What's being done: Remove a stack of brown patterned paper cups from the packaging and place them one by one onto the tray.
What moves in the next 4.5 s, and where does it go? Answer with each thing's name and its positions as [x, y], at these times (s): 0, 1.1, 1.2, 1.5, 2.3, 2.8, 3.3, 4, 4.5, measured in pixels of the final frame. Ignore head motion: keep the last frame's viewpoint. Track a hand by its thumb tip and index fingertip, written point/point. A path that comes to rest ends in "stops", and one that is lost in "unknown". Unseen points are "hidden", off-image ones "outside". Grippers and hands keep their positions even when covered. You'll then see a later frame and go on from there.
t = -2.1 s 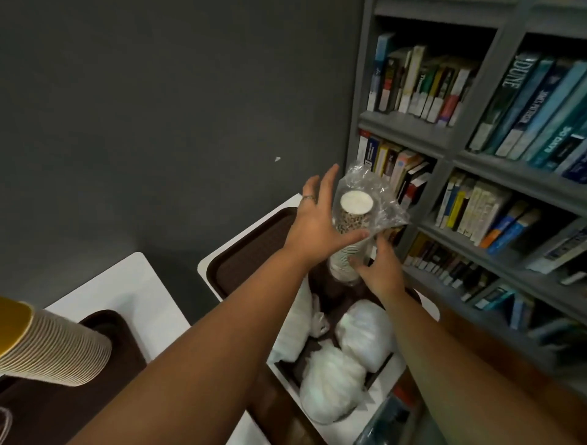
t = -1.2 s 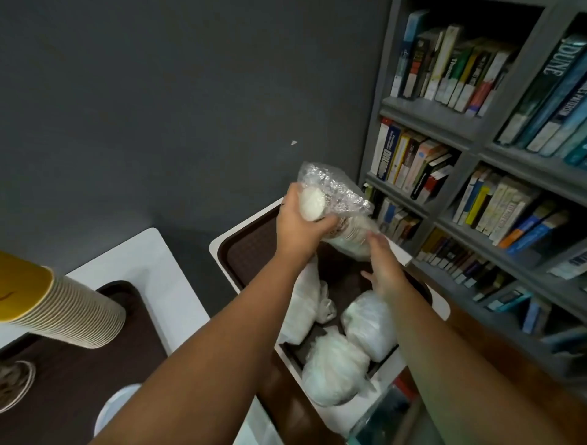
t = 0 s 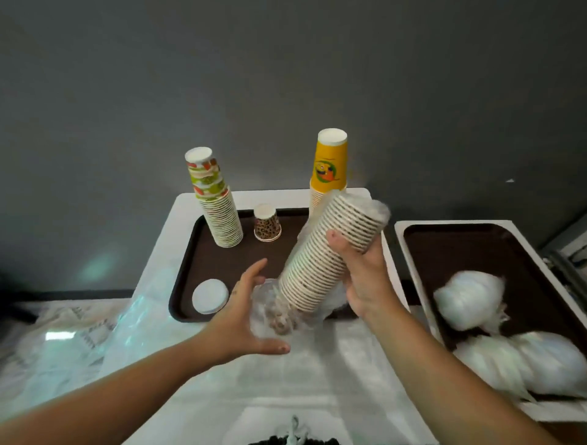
stack of leopard-print paper cups: [326, 261] [237, 304] [239, 306] [245, 311] [232, 320] [247, 311] [247, 320] [246, 318] [240, 303]
clear plastic cup sleeve: [316, 271] [237, 313] [240, 315] [247, 315] [234, 321] [250, 315] [250, 332] [265, 336] hidden
left hand: [293, 352]/[270, 259] [251, 333]/[244, 292] [254, 338]/[246, 297] [259, 354]/[249, 312] [253, 335]/[234, 275] [262, 338]/[256, 309] [258, 377]/[253, 330] [256, 352]/[237, 298] [247, 349]/[228, 298]
right hand: [320, 241]/[340, 215] [206, 328]/[235, 271] [211, 335]/[237, 279] [211, 351]/[243, 294] [218, 351]/[236, 258] [221, 344]/[237, 290] [220, 365]/[239, 316] [228, 362]/[239, 327] [217, 355]/[222, 319]

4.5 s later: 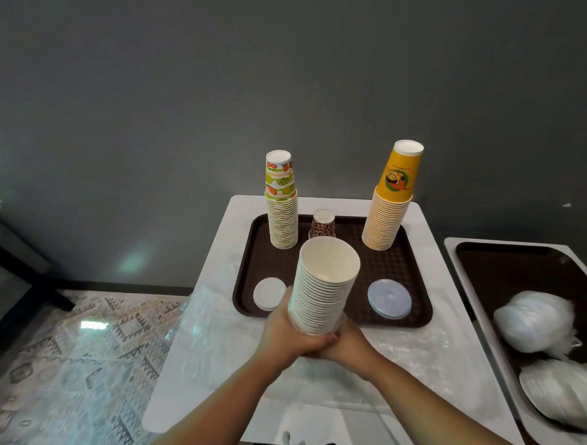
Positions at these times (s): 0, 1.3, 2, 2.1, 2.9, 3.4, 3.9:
stack of leopard-print paper cups: [321, 298] [293, 293] [298, 285] [298, 283] [300, 282] [301, 290] [298, 295]
leopard-print paper cup: hidden [291, 246] [319, 215] [321, 193] [323, 221] [325, 199] [325, 199]
left hand: [336, 343]/[310, 293] [321, 272]/[299, 241] [315, 256]/[289, 236] [316, 255]/[289, 233] [322, 260]/[290, 232] [327, 265]/[285, 233] [319, 270]/[291, 238]
right hand: [296, 348]/[301, 313] [281, 265]/[280, 233] [322, 244]/[299, 209] [312, 219]/[312, 184] [322, 212]/[322, 190] [291, 265]/[279, 235] [289, 260]/[275, 228]

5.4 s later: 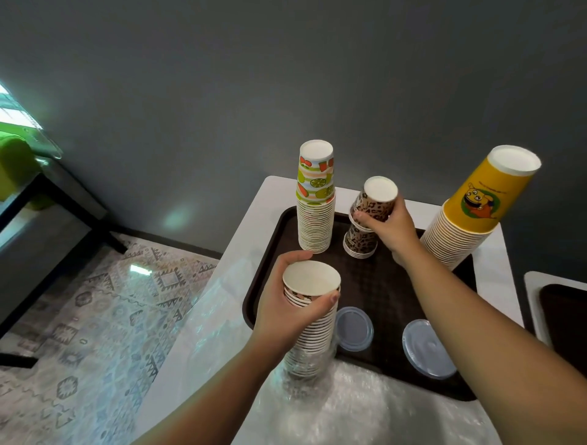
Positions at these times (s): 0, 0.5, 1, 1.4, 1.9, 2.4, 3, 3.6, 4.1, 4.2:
stack of leopard-print paper cups: [310, 328] [310, 323] [315, 342] [312, 349] [314, 348] [308, 335] [309, 321] [311, 323] [314, 346] [314, 355]
leopard-print paper cup: [374, 204] [362, 231] [368, 234] [368, 234] [368, 234] [368, 234] [368, 234] hidden hidden hidden
leopard-print paper cup: hidden hidden [317, 292] [316, 306] [315, 308] [349, 267] [375, 199] [365, 228] [370, 241] [370, 241]
left hand: [334, 299]/[312, 261] [339, 293]/[310, 252] [349, 308]/[311, 251] [347, 322]/[317, 273] [347, 323]/[319, 275] [338, 301]/[310, 273] [335, 293]/[312, 265] [339, 300]/[315, 266] [356, 327]/[318, 276] [354, 336]/[317, 281]
right hand: [355, 213]/[382, 187] [356, 220]/[365, 196] [307, 300]/[300, 251] [304, 316]/[313, 281] [308, 304]/[305, 264] [361, 299]/[342, 245] [357, 216]/[385, 190] [362, 229]/[371, 202] [306, 308]/[306, 262] [303, 323]/[303, 268]

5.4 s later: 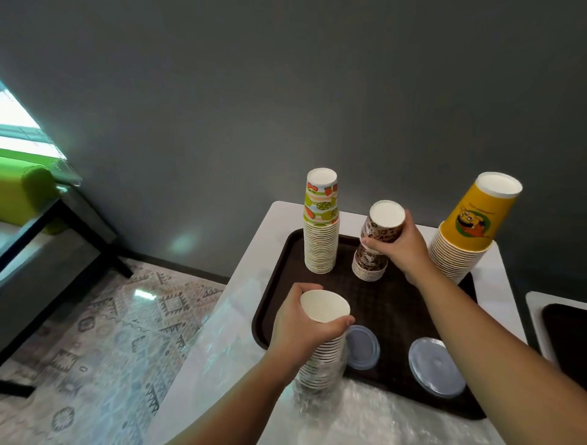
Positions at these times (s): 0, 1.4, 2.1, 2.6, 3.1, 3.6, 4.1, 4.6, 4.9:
stack of leopard-print paper cups: [324, 349] [330, 365] [328, 365] [327, 349] [329, 347] [333, 356] [332, 369] [328, 358] [327, 351]
leopard-print paper cup: [382, 227] [381, 253] [381, 253] [381, 253] hidden hidden hidden hidden hidden
leopard-print paper cup: hidden [333, 320] [347, 303] [379, 220] [378, 241] [380, 246] stops
leopard-print paper cup: hidden hidden hidden hidden hidden hidden [337, 310] [359, 271] [381, 210]
left hand: [352, 319]/[322, 287] [363, 339]/[324, 290] [358, 330]/[327, 299] [354, 320]/[326, 291] [355, 320]/[327, 289] [363, 331]/[330, 295] [363, 336]/[330, 301] [356, 326]/[323, 293] [355, 324]/[323, 290]
right hand: [362, 240]/[385, 211] [321, 336]/[322, 299] [372, 312]/[338, 270] [359, 235]/[379, 205] [367, 236]/[381, 209] [327, 296]/[325, 279] [332, 318]/[319, 275] [352, 302]/[346, 254] [360, 225]/[385, 197]

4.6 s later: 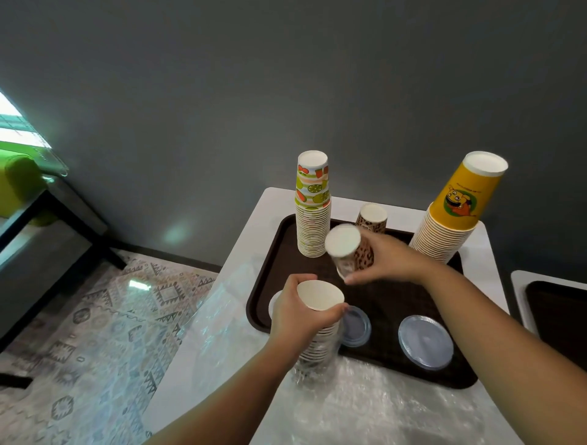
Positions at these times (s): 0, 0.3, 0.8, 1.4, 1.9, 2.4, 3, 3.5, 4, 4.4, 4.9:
stack of leopard-print paper cups: [320, 335] [320, 329] [320, 327] [323, 348] [323, 349] [318, 333] [319, 328] [320, 331] [323, 343] [323, 350] [318, 339]
leopard-print paper cup: [349, 250] [371, 191] [369, 221] [370, 224] [370, 224] [370, 224] [370, 224] hidden hidden hidden hidden
leopard-print paper cup: hidden hidden hidden [324, 303] [332, 300] [347, 275] [377, 190] [369, 217] [370, 222] stops
leopard-print paper cup: hidden hidden hidden hidden hidden hidden hidden hidden [320, 305] [320, 305] [339, 286]
left hand: [347, 304]/[315, 273] [346, 302]/[315, 271] [348, 302]/[318, 270] [354, 321]/[310, 269] [351, 324]/[323, 294] [344, 306]/[317, 280] [342, 303]/[318, 276] [345, 306]/[318, 277] [349, 323]/[312, 287] [351, 324]/[318, 290] [344, 315]/[316, 289]
right hand: [343, 282]/[338, 236] [351, 207]/[375, 179] [361, 209]/[377, 184] [314, 320]/[308, 278] [339, 296]/[317, 266] [354, 303]/[335, 262] [358, 200]/[388, 184] [363, 208]/[379, 184] [310, 321]/[306, 286] [313, 307]/[307, 274] [342, 311]/[328, 268]

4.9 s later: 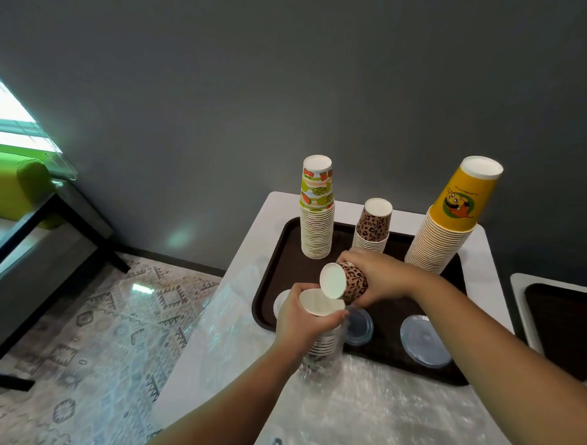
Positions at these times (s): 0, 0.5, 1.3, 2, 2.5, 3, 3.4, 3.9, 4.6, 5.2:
stack of leopard-print paper cups: [323, 334] [325, 327] [330, 327] [331, 345] [330, 345] [329, 330] [329, 328] [328, 331] [331, 338] [335, 337]
leopard-print paper cup: [344, 282] [376, 190] [380, 212] [380, 212] [380, 212] [380, 212] [380, 212] hidden hidden hidden
leopard-print paper cup: hidden hidden hidden [329, 312] [339, 302] [355, 228] [380, 197] [377, 212] stops
left hand: [348, 312]/[320, 287] [349, 307]/[321, 282] [354, 315]/[327, 285] [360, 338]/[330, 299] [355, 334]/[327, 301] [353, 323]/[328, 292] [353, 321]/[327, 290] [353, 330]/[327, 294] [358, 340]/[333, 307] [366, 343]/[341, 305]
right hand: [346, 308]/[332, 267] [356, 205]/[382, 178] [336, 238]/[341, 214] [316, 330]/[318, 292] [348, 309]/[329, 272] [343, 254]/[349, 212] [359, 207]/[384, 179] [366, 210]/[384, 177] [319, 334]/[318, 296] [331, 334]/[324, 298]

